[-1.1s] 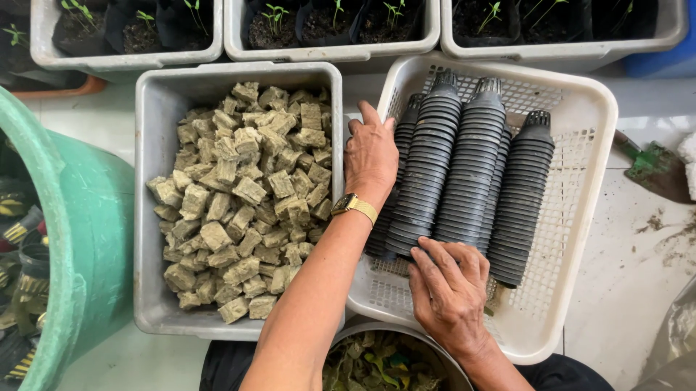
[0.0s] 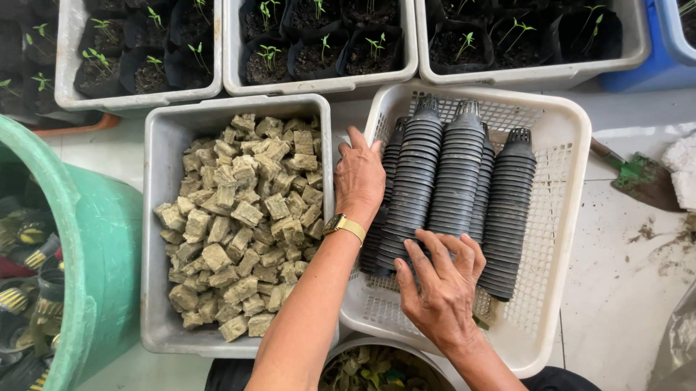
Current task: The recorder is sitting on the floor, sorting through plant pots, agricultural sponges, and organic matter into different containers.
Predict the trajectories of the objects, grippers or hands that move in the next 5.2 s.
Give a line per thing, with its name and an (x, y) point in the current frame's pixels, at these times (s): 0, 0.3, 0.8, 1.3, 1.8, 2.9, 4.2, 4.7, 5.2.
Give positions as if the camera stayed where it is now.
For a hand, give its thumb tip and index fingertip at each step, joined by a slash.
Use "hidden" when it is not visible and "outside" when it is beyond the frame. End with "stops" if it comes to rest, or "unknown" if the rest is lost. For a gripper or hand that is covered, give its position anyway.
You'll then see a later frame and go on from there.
right hand: (401, 261)/(410, 241) (401, 262)/(411, 242) (406, 244)/(410, 219) (408, 246)/(404, 219) (410, 252)/(403, 218) (398, 236)/(407, 202) (399, 227)/(411, 197) (396, 208)/(420, 178) (405, 200)/(419, 183)

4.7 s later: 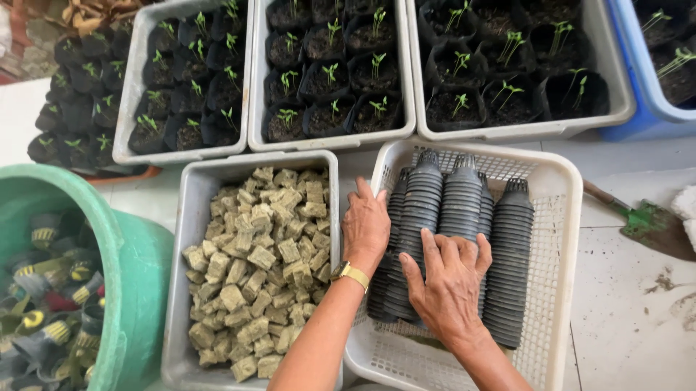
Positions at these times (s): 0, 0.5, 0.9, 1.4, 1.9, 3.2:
right hand: (404, 258)/(427, 230) (413, 251)/(426, 235) (414, 249)/(423, 233) (406, 246)/(424, 216) (404, 242)/(424, 214) (404, 218)/(423, 190)

